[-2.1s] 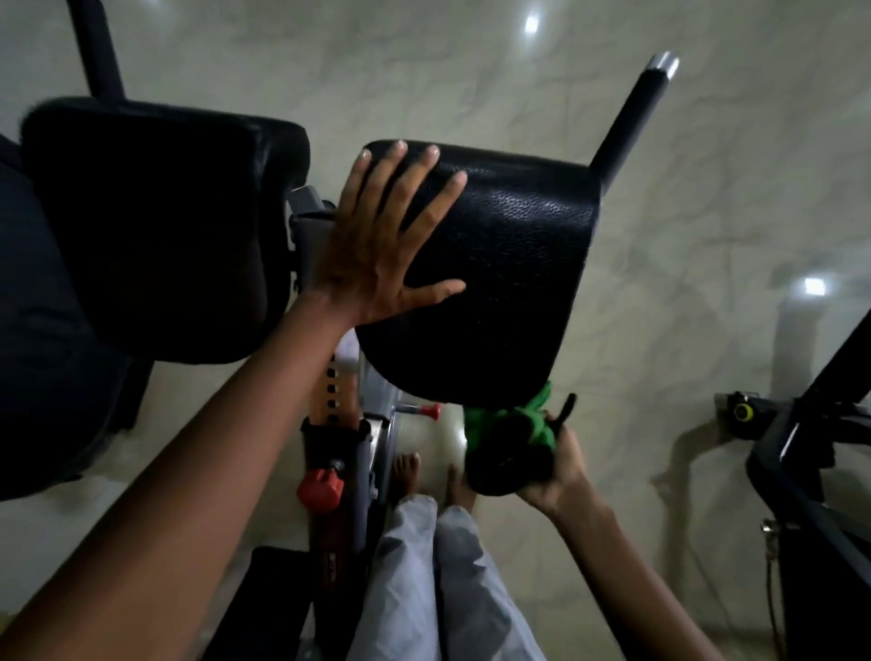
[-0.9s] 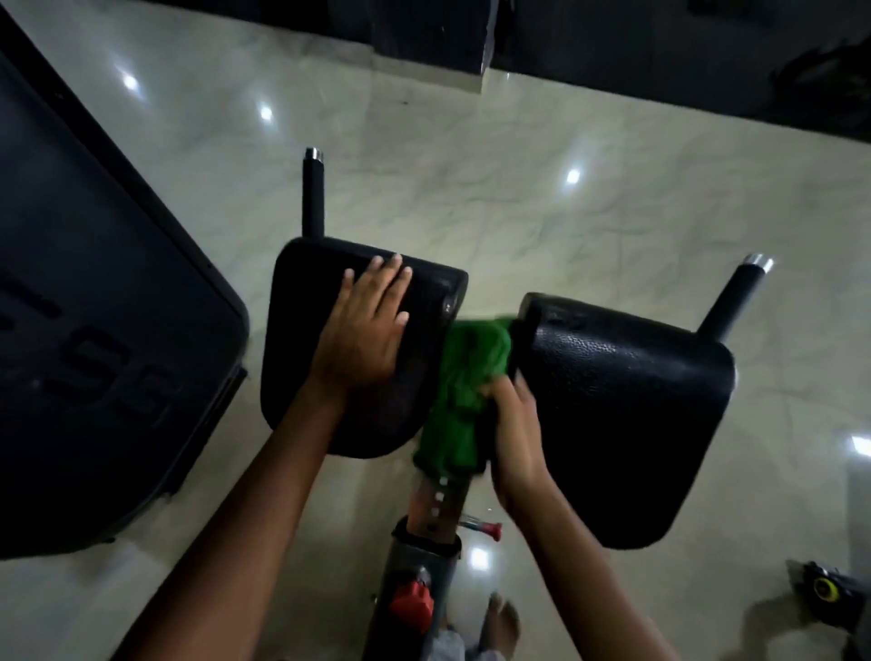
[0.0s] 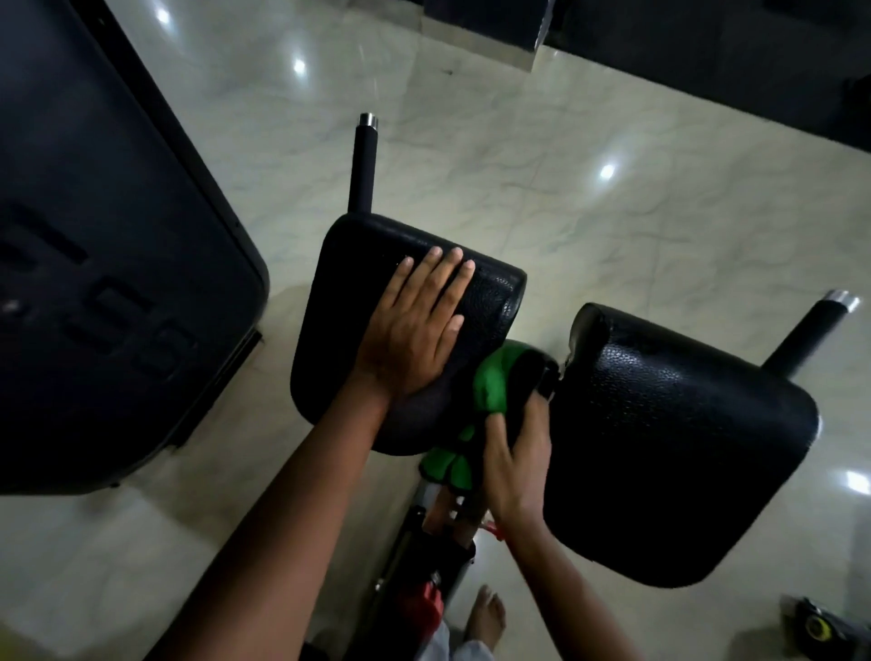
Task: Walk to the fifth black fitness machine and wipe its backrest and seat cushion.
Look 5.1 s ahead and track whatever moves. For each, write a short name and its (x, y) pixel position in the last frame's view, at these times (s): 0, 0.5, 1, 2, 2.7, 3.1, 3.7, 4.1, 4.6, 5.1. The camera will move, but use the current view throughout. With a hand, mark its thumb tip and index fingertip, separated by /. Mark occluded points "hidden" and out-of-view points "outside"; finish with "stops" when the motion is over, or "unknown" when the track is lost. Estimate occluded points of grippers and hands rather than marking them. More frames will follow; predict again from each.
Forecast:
green and black cloth: (493, 402) (508, 355) (462, 330) (422, 422) (385, 294) (331, 239) (349, 299) (321, 307) (320, 339) (309, 359)
left hand: (457, 307)/(461, 259) (440, 315)/(446, 264) (386, 328)/(386, 277) (350, 348)/(320, 301) (350, 360)/(302, 313) (356, 359)/(308, 315) (356, 361)/(300, 327) (354, 376)/(304, 353) (358, 395)/(309, 375) (357, 409)/(314, 389)
right hand: (496, 416)/(500, 385) (496, 383)/(520, 331) (479, 378)/(458, 308) (489, 464)/(417, 429) (426, 334)/(380, 278) (358, 256)/(313, 211) (386, 320)/(332, 293) (354, 315)/(299, 288) (370, 344)/(310, 326) (349, 359)/(293, 341)

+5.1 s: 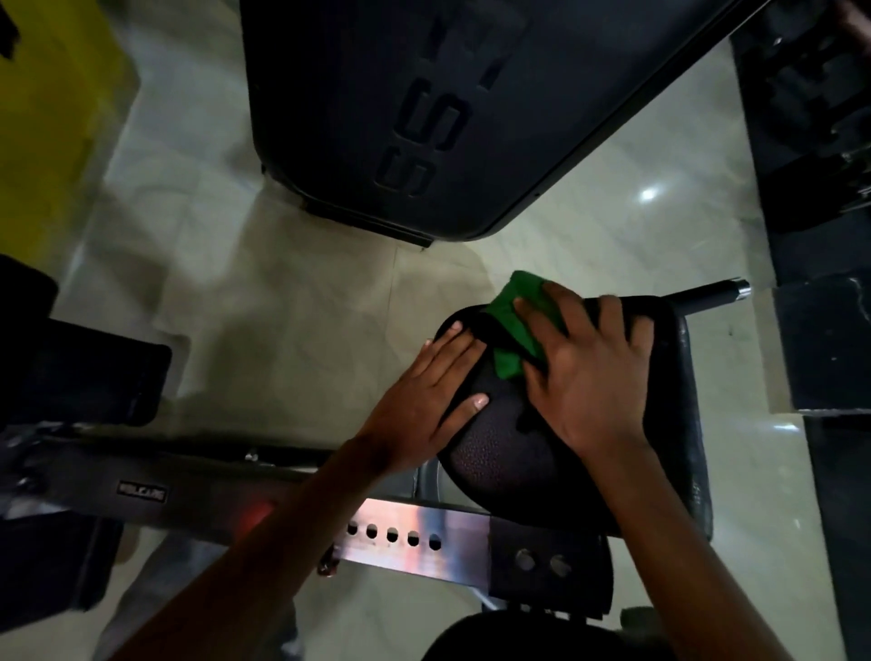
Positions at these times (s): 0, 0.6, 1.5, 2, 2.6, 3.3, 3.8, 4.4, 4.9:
green and black cloth: (517, 322) (497, 379) (429, 380) (419, 414) (425, 384) (418, 392) (421, 417) (419, 378) (412, 419)
left hand: (482, 390)/(480, 336) (461, 411)/(457, 349) (360, 486)/(359, 431) (343, 478)/(339, 422) (319, 489)/(315, 446) (311, 511)/(313, 476) (377, 535)/(367, 483) (378, 535)/(360, 479) (365, 522)/(358, 480)
right hand: (530, 363)/(533, 301) (502, 430)/(503, 368) (446, 417)/(434, 360) (444, 448)/(418, 398) (448, 414)/(427, 361) (445, 433)/(422, 375) (447, 452)/(421, 396) (453, 405)/(417, 359) (422, 431)/(393, 417)

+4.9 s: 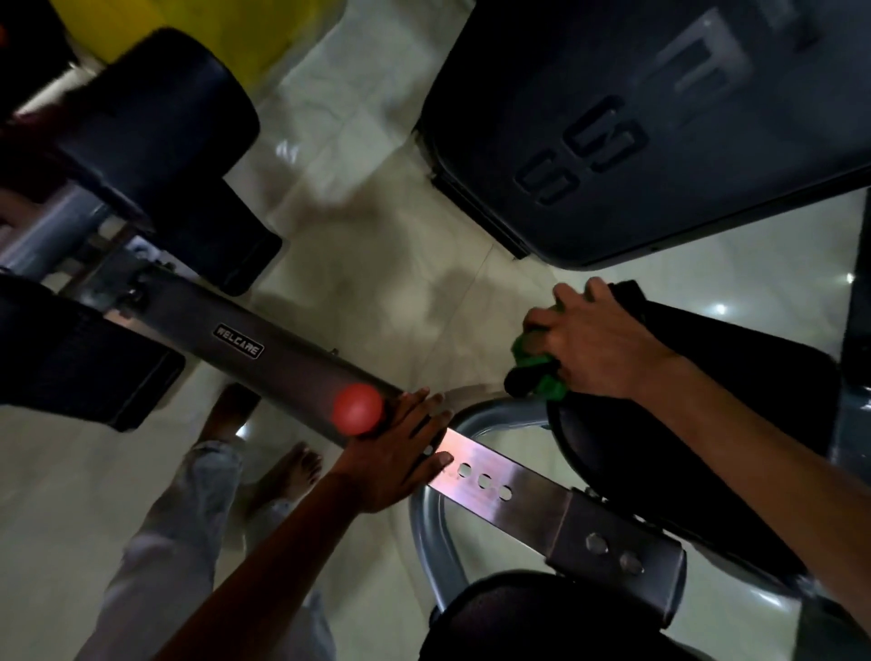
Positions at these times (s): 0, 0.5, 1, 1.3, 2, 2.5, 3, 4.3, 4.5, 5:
green and black cloth: (538, 369) (529, 415) (582, 364) (566, 315) (683, 295) (822, 351) (865, 459) (844, 543) (840, 444) (842, 390)
left hand: (448, 445)/(442, 411) (447, 441)/(440, 414) (449, 441)/(439, 415) (447, 440)/(439, 413) (668, 381)/(649, 325) (658, 390)/(655, 330) (821, 435)/(832, 385) (835, 438)/(841, 383) (828, 436)/(838, 382) (828, 437)/(840, 384)
right hand: (545, 383)/(517, 362) (515, 399)/(500, 388) (524, 424)/(506, 413) (570, 317)/(544, 284) (685, 299)/(654, 291) (835, 350)/(808, 332) (870, 457)/outside (846, 560)/(852, 518) (866, 456)/(843, 420) (858, 394)/(844, 382)

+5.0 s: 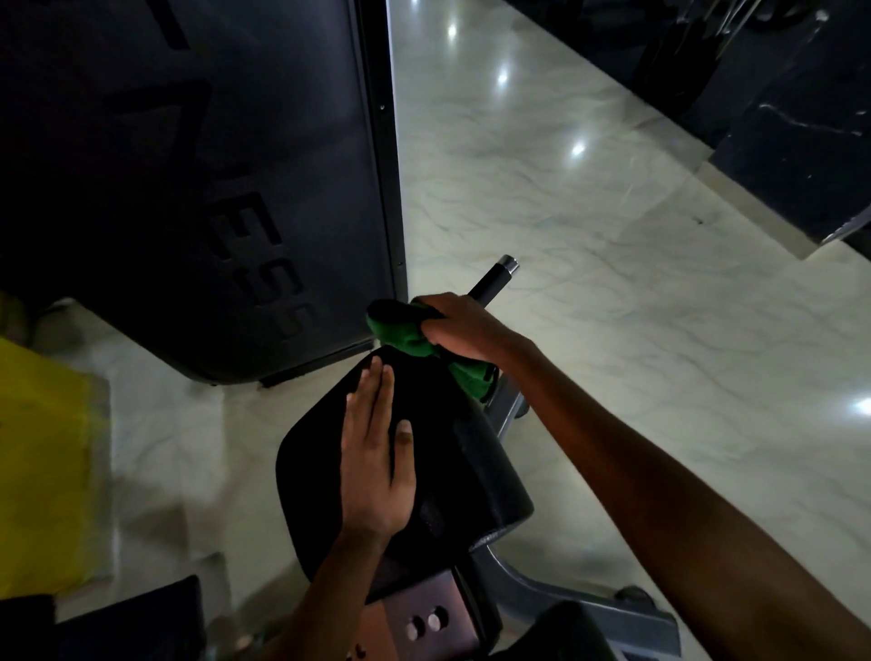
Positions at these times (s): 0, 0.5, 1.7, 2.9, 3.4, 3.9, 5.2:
green and black cloth: (422, 341) (489, 391) (541, 517) (443, 435) (389, 349) (366, 322) outside
left hand: (401, 417)/(384, 369) (401, 415)/(384, 370) (475, 476)/(497, 440) (387, 422)/(407, 376) (333, 379)/(350, 346) (272, 293)/(290, 261) outside
right hand: (429, 333)/(419, 334) (498, 400)/(481, 391) (533, 506)/(525, 516) (430, 492)/(457, 417) (391, 377)/(413, 317) (358, 317)/(383, 274) outside

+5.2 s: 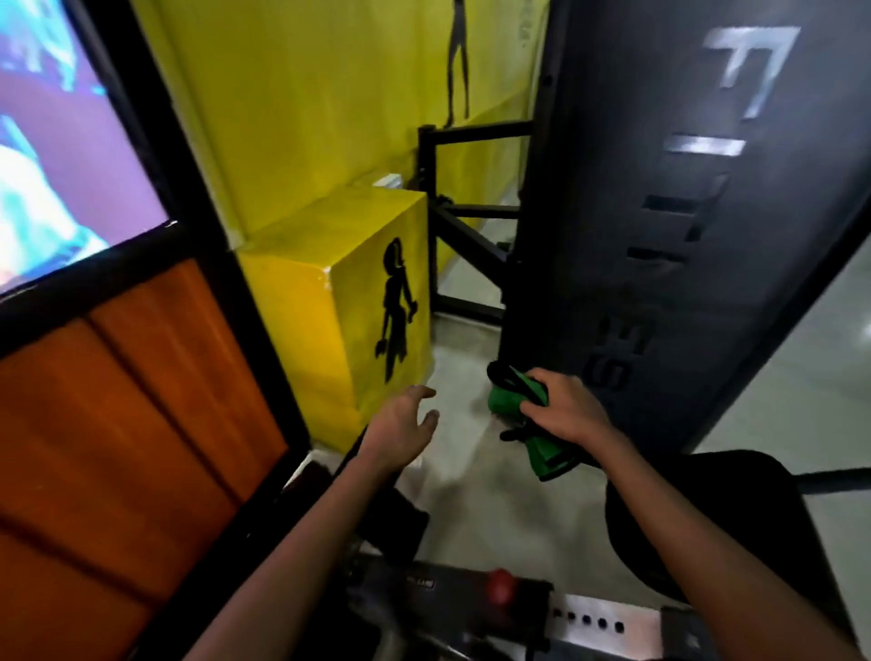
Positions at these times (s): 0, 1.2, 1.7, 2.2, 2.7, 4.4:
green and black cloth: (528, 416) (326, 538) (303, 563) (271, 622) (325, 586) (316, 646)
left hand: (427, 413)/(424, 392) (262, 545)/(277, 533) (274, 574)/(292, 545) (276, 572)/(291, 544) (291, 574)/(308, 546) (299, 580)/(315, 551)
right hand: (514, 404)/(512, 385) (323, 537)/(346, 505) (286, 587)/(315, 555) (262, 641)/(295, 603) (328, 585)/(352, 565) (319, 631)/(335, 632)

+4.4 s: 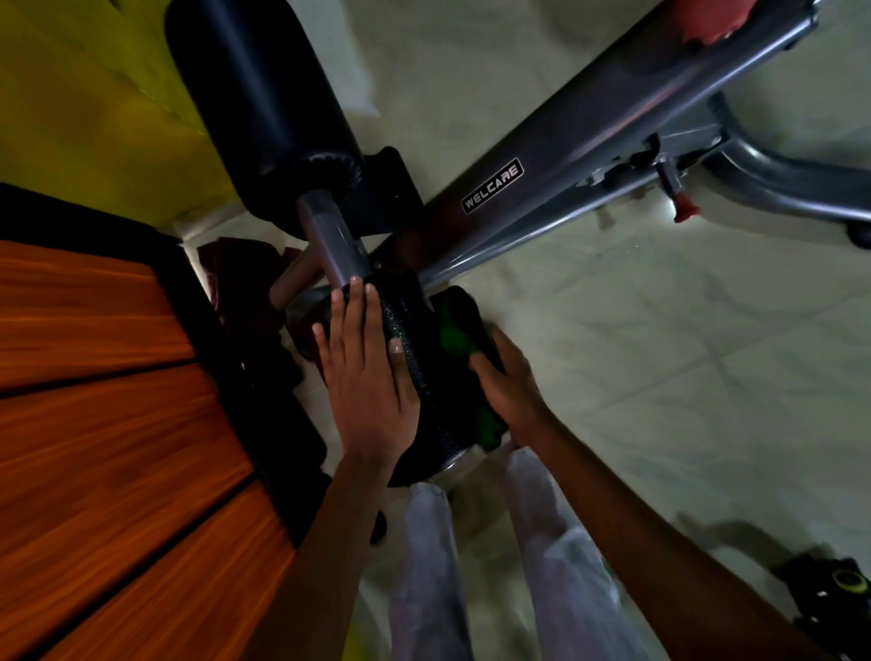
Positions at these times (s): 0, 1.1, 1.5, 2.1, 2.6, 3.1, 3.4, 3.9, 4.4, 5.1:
green and black cloth: (467, 357) (290, 326) (302, 359) (349, 433) (344, 448) (302, 372) (300, 379) (333, 451) (282, 367) (181, 279)
left hand: (382, 338)/(356, 289) (354, 372)/(318, 370) (377, 435)/(356, 465) (412, 444)/(388, 503) (388, 458)/(384, 503) (402, 433)/(401, 495) (362, 417)/(379, 486) (357, 419)/(360, 490) (329, 429)/(333, 447) (108, 430)/(74, 406)
right hand: (462, 345)/(464, 326) (319, 317)/(270, 313) (325, 339)/(286, 354) (362, 391)/(334, 438) (337, 455)/(326, 472) (296, 368)/(294, 393) (297, 381)/(298, 409) (337, 448)/(341, 463) (277, 379)/(279, 370) (168, 270)/(153, 290)

